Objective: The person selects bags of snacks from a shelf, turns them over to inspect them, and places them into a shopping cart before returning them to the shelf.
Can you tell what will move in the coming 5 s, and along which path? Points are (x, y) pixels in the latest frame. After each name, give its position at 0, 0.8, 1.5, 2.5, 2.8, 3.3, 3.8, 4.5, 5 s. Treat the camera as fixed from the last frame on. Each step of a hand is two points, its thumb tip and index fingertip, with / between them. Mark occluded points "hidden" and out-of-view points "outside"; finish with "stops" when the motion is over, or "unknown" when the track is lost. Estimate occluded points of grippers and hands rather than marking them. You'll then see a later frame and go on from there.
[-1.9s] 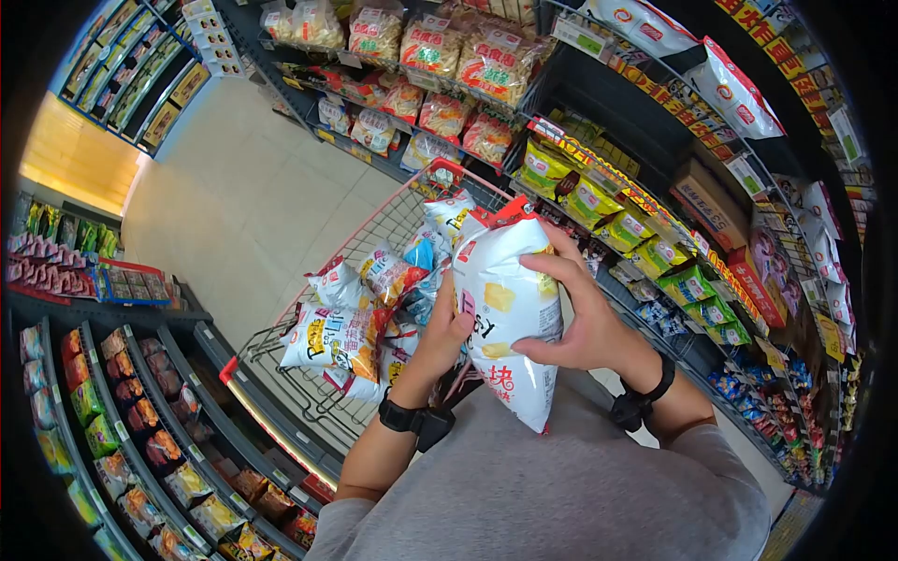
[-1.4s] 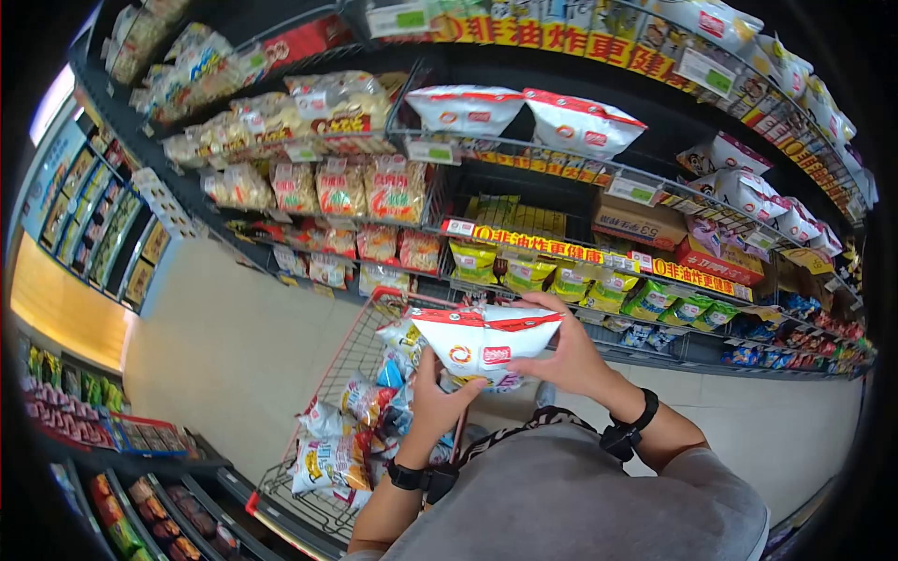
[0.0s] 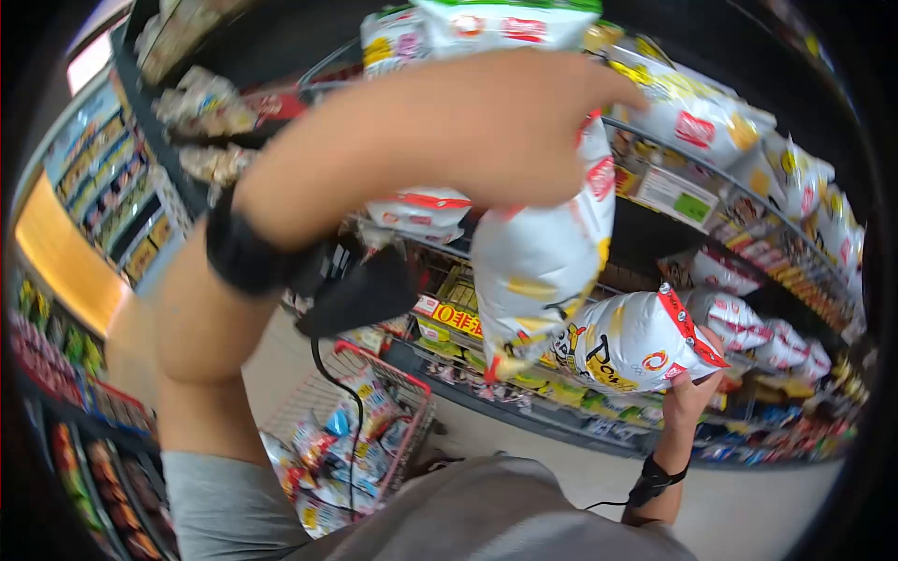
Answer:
white chip bag with red trim: (638, 341) (618, 351) (678, 296) (624, 266) (582, 252) (542, 240) stops
white chip bag with red trim: (543, 259) (490, 271) (537, 250) (541, 213) (562, 201) (554, 199) (556, 197) (548, 192) (548, 192)
white chip bag with red trim: (418, 213) (418, 213) (418, 213) (418, 213) (418, 213) (418, 213) (418, 213) (442, 208) (408, 177)
left hand: (562, 157)/(594, 115) (528, 165)/(567, 146) (495, 253)/(500, 250) (521, 192)/(532, 178) (539, 193)/(541, 187) (541, 189)/(537, 180) (512, 184)/(503, 172) (455, 203)/(456, 174) (360, 176)/(352, 168)
right hand: (677, 381)/(697, 327) (695, 316)/(679, 284) (690, 341)/(744, 314) (647, 280)/(670, 253) (608, 263)/(628, 233) (568, 255)/(586, 231) (613, 207)/(607, 205) (616, 226)/(618, 214) (469, 255)/(470, 178)

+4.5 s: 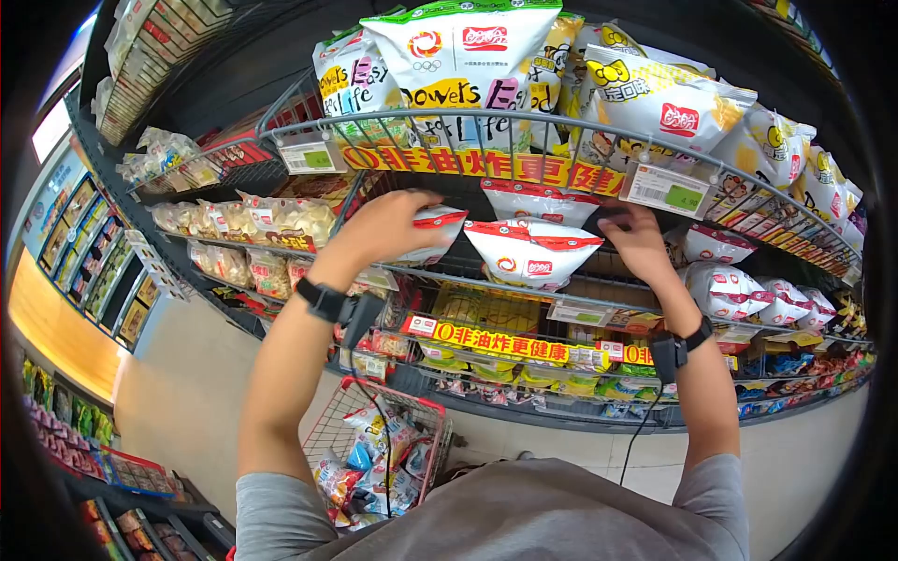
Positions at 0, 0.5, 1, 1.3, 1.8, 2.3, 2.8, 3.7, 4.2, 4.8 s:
white chip bag with red trim: (425, 234) (347, 229) (294, 413) (307, 420) (306, 309) (341, 219) (393, 247) (403, 241) stops
white and blue snack bag: hidden hidden hidden hidden hidden hidden hidden (378, 484) (387, 483) (420, 480)
left hand: (438, 230)/(435, 198) (336, 224)/(326, 216) (265, 312)/(260, 318) (264, 322)/(258, 325) (222, 248)/(221, 247) (284, 214)/(273, 205) (344, 243)/(343, 240) (377, 504)/(366, 506) (369, 481)/(367, 486) (423, 479)/(412, 483)
right hand: (605, 222)/(605, 209) (465, 290)/(455, 214) (358, 305)/(349, 274) (350, 291)/(345, 280) (390, 219)/(369, 204) (399, 209)/(378, 192) (419, 256)/(412, 245) (434, 478)/(433, 477) (440, 475)/(439, 472) (456, 508)/(448, 459)

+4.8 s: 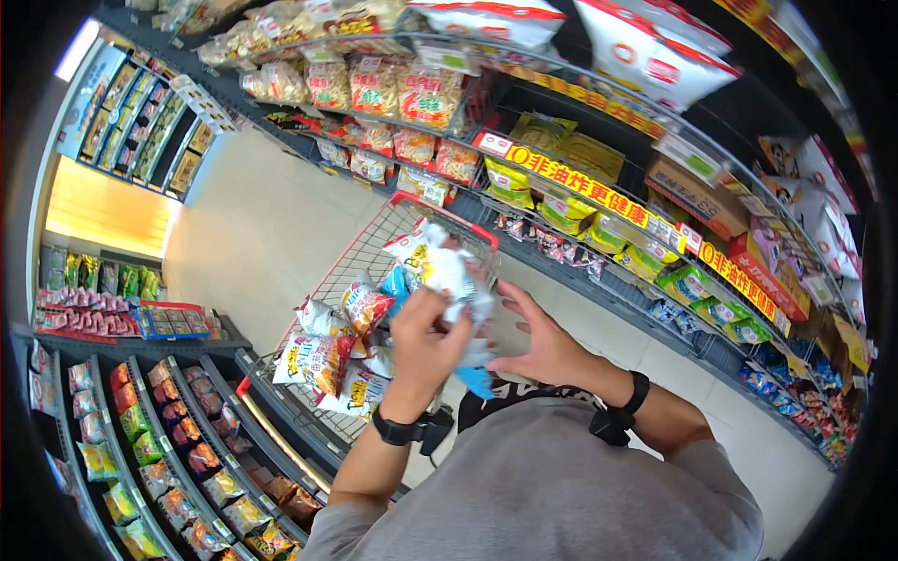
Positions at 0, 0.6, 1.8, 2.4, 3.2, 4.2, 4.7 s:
white and blue snack bag: (460, 309) (616, 328) (507, 304) (573, 374) (621, 379) (473, 268) (512, 191)
left hand: (464, 309)/(450, 312) (609, 339)/(594, 296) (484, 300)/(483, 240) (537, 318)/(565, 313) (608, 326)/(626, 319) (417, 201)/(430, 210) (467, 150)/(472, 149)
right hand: (493, 359)/(500, 290) (659, 322)/(640, 295) (556, 276)/(538, 265) (604, 402)/(636, 318) (666, 420)/(707, 343) (478, 225)/(504, 195) (535, 179)/(537, 169)

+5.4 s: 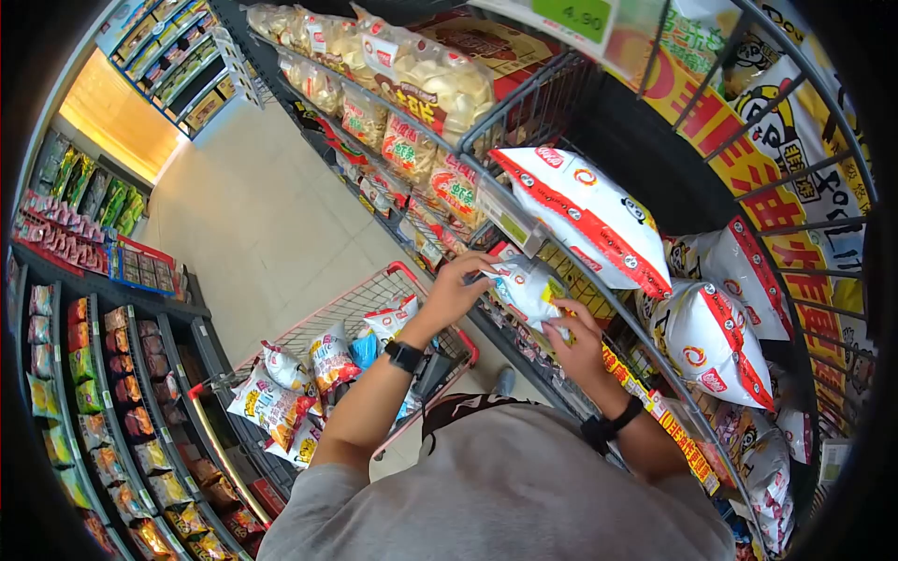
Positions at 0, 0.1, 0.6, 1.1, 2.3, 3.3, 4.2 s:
white chip bag with red trim: (393, 320) (393, 320) (393, 320) (407, 334) (419, 335) (499, 501) (476, 455)
left hand: (493, 283)/(496, 273) (488, 282)/(491, 272) (343, 343)/(346, 337) (322, 424)/(327, 418) (384, 320)/(382, 327) (546, 489)/(560, 487) (508, 418)/(533, 425)
right hand: (550, 329)/(555, 323) (552, 315)/(559, 315) (483, 317)/(484, 307) (356, 333)/(352, 303) (511, 448)/(514, 443) outside (479, 556)/(529, 524)

